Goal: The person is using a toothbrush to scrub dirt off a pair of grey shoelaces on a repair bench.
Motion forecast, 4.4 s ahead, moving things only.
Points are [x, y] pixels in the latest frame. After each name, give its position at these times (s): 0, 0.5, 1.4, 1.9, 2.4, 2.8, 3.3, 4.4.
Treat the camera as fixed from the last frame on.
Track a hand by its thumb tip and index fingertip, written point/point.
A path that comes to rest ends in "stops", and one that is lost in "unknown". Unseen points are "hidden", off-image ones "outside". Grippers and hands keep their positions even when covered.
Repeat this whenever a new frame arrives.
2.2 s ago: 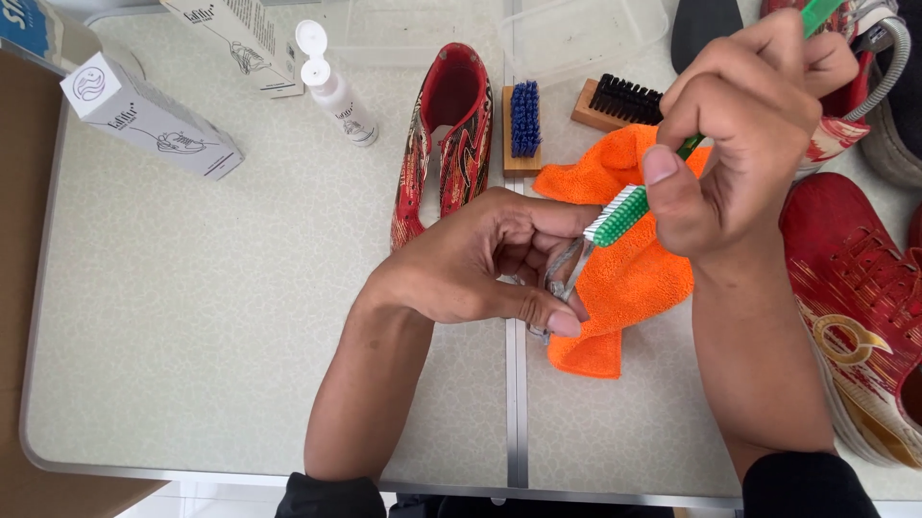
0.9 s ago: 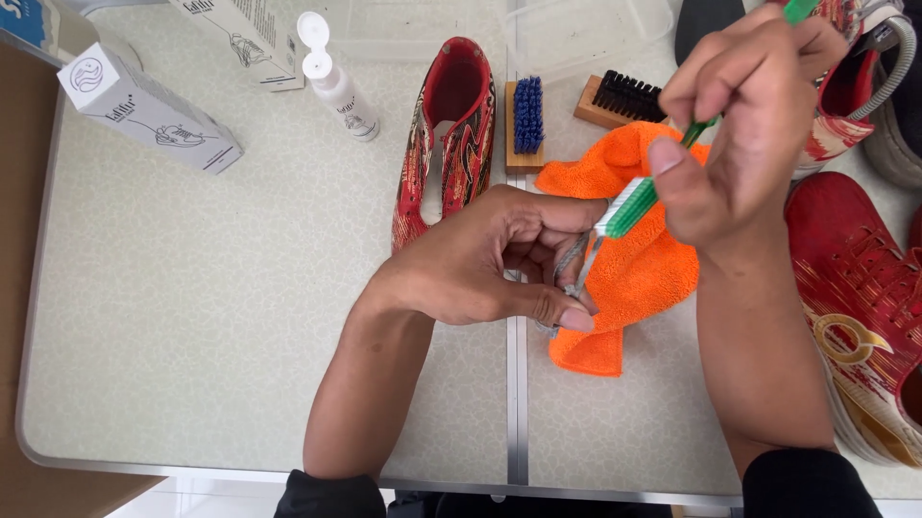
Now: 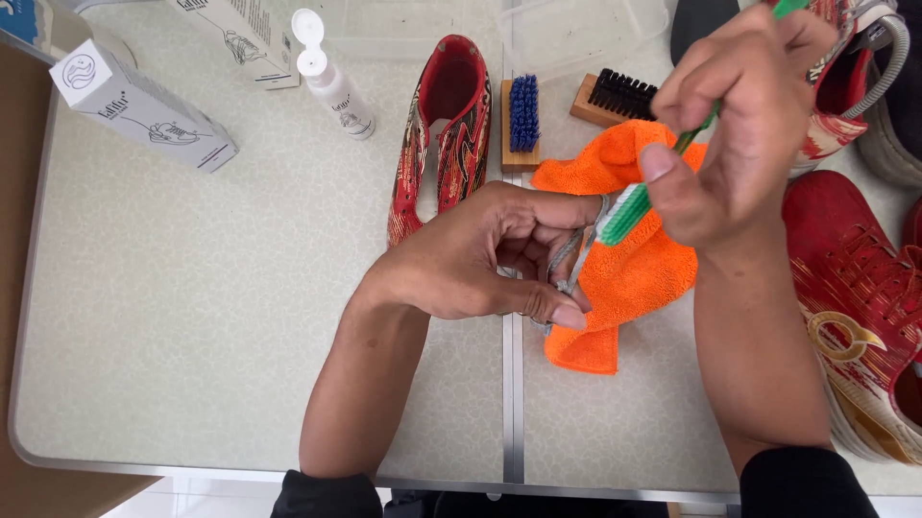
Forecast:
green toothbrush: [694, 131] [698, 123] [685, 128] [692, 127] [639, 171] [684, 129] [652, 169] [667, 151]
left hand: [586, 329]/[639, 227] [587, 330]/[645, 224] [590, 332]/[628, 260] [595, 333]/[634, 264] [593, 322]/[575, 283] [595, 320]/[642, 233] [595, 323]/[594, 276] [592, 322]/[637, 225]
right hand: [652, 147]/[687, 117] [654, 135]/[685, 114] [638, 143]/[666, 130] [646, 144]/[672, 127] [591, 202]/[619, 183] [652, 134]/[682, 121] [617, 182]/[649, 163] [637, 160]/[664, 146]

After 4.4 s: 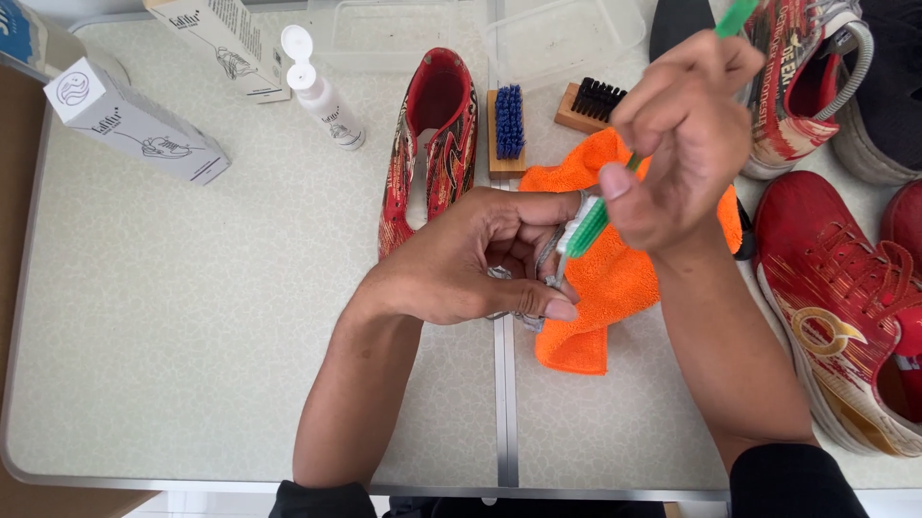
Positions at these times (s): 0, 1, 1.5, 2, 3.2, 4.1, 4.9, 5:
green toothbrush: [641, 152] [614, 166] [599, 181] [643, 137] [604, 184] [612, 187] [665, 136] [686, 124]
grey shoelace: [550, 270] [546, 275] [545, 280] [551, 261] [533, 250] [540, 250] [551, 272] [561, 280]
left hand: [576, 319]/[617, 225] [577, 305]/[550, 270] [577, 302]/[537, 269] [577, 303]/[610, 212] [580, 297]/[552, 254] [559, 289]/[608, 192] [574, 324]/[620, 209] [585, 325]/[635, 211]
right hand: [612, 162]/[639, 149] [576, 187]/[616, 170] [561, 204]/[601, 183] [606, 148]/[646, 136] [563, 206]/[606, 189] [574, 213]/[612, 190] [624, 157]/[669, 143] [650, 138]/[706, 128]

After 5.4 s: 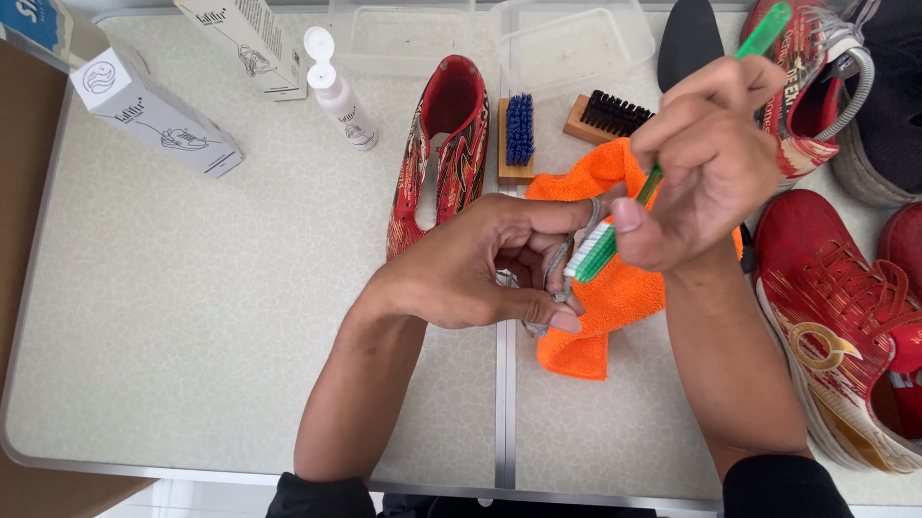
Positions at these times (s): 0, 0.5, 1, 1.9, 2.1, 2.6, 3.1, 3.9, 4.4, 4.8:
green toothbrush: [658, 170] [651, 171] [660, 160] [606, 197] [663, 144] [613, 193] [603, 198] [646, 167] [649, 154] [691, 160]
grey shoelace: [556, 278] [557, 278] [561, 278] [542, 280] [552, 280] [538, 283] [549, 292] [551, 277] [554, 275] [554, 270]
left hand: [580, 330]/[628, 231] [584, 328]/[578, 284] [588, 330]/[594, 279] [563, 334]/[572, 292] [563, 335]/[622, 225] [567, 326]/[563, 282] [577, 319]/[550, 280] [568, 321]/[592, 271] [561, 308]/[618, 228] [571, 311]/[614, 191]
right hand: [622, 196]/[671, 183] [614, 201]/[656, 183] [626, 181]/[670, 166] [572, 226]/[612, 205] [639, 152]/[671, 141] [576, 214]/[615, 200] [564, 220]/[608, 204] [606, 182]/[651, 169] [612, 159]/[656, 158] [636, 177]/[698, 186]

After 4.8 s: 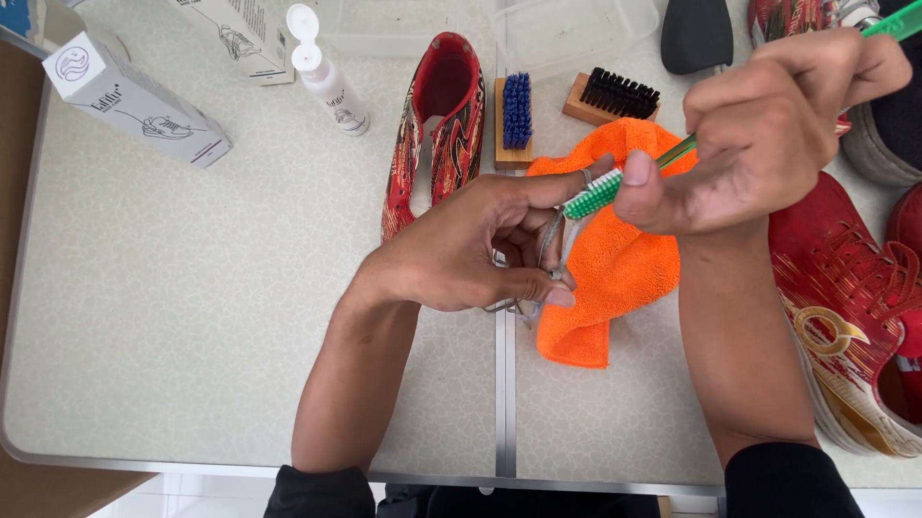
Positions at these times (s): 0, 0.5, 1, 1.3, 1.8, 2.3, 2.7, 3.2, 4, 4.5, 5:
green toothbrush: [697, 141] [630, 178] [673, 135] [606, 190] [610, 183] [651, 146] [612, 198] [610, 199] [668, 135] [643, 163] [674, 137]
grey shoelace: [553, 259] [544, 259] [543, 288] [532, 279] [536, 265] [549, 276] stops
left hand: [571, 302]/[616, 175] [565, 305]/[620, 197] [550, 343]/[621, 257] [551, 330]/[577, 275] [562, 320]/[577, 260] [562, 321]/[617, 245] [564, 323]/[554, 283] [568, 331]/[545, 279] [551, 316]/[621, 203] [560, 325]/[606, 246] [555, 326]/[618, 199]
right hand: [639, 160]/[704, 168] [599, 206]/[628, 178] [649, 158]/[685, 134] [572, 216]/[608, 189] [576, 210]/[609, 190] [619, 162]/[648, 154] [577, 232]/[614, 205] [579, 232]/[619, 206] [649, 150]/[678, 141] [611, 189]/[645, 168] [646, 149]/[676, 147]

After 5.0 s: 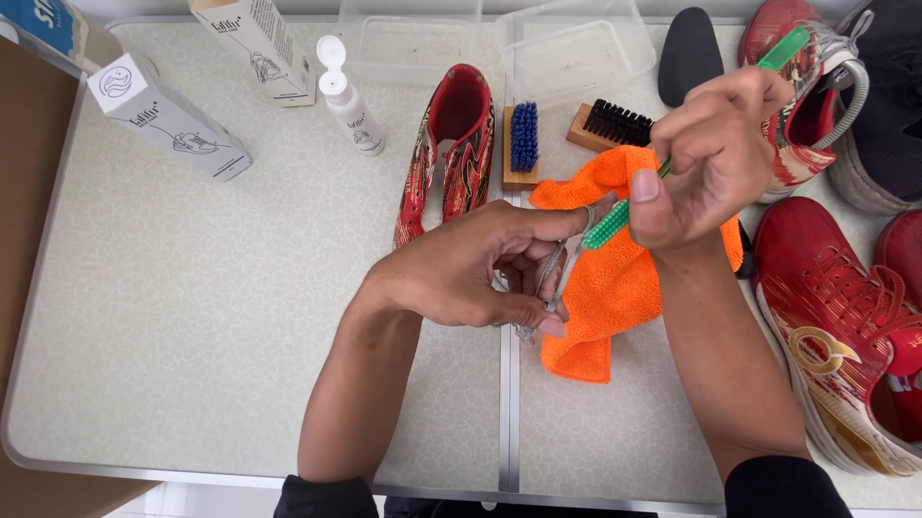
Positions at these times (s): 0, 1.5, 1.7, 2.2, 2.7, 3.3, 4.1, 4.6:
green toothbrush: [673, 161] [668, 169] [660, 168] [658, 156] [676, 151] [688, 152] [652, 196] [667, 172]
grey shoelace: [553, 283] [562, 263] [562, 254] [560, 251] [559, 268] [563, 279] [560, 286] [566, 280]
left hand: [563, 335]/[621, 216] [577, 297]/[615, 184] [580, 281]/[604, 150] [575, 279]/[597, 144] [575, 308]/[624, 189] [569, 323]/[626, 212] [582, 337]/[607, 272] [568, 313]/[599, 237]
right hand: [648, 170]/[674, 170] [627, 183]/[667, 169] [613, 174]/[657, 172] [603, 165]/[656, 167] [656, 161]/[654, 147] [669, 165]/[666, 157] [624, 217]/[629, 203] [637, 182]/[648, 179]

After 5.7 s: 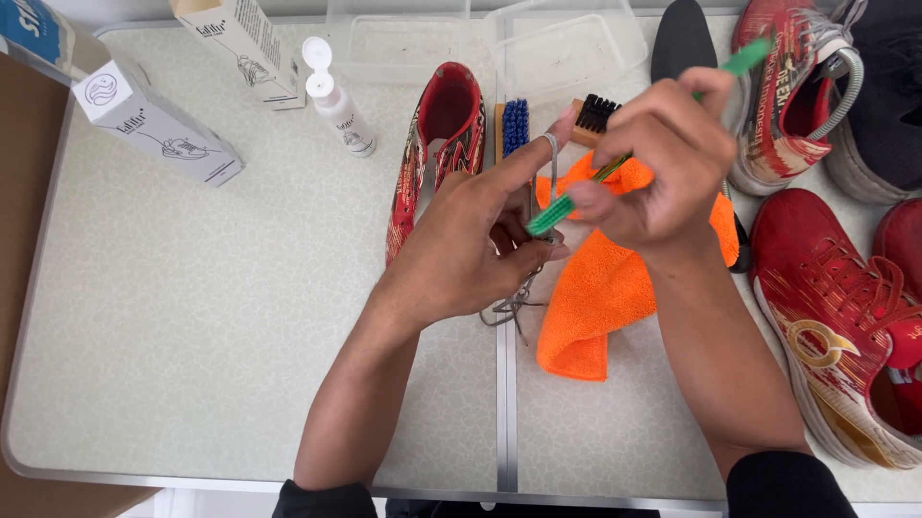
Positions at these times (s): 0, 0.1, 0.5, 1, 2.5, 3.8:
green toothbrush: [622, 158] [634, 155] [606, 173] [647, 150] [644, 172] [681, 148]
grey shoelace: [547, 242] [544, 237] [525, 214] [544, 239] [526, 247] [519, 260]
left hand: [564, 253]/[571, 115] [571, 245]/[570, 110] [550, 222]/[552, 100] [570, 199]/[559, 151] [542, 164]/[547, 161] [560, 177]/[569, 171]
right hand: [575, 199]/[603, 163] [651, 213]/[581, 151] [516, 179]/[541, 174] [567, 140]/[568, 164] [545, 160]/[550, 148] [583, 153]/[580, 142]

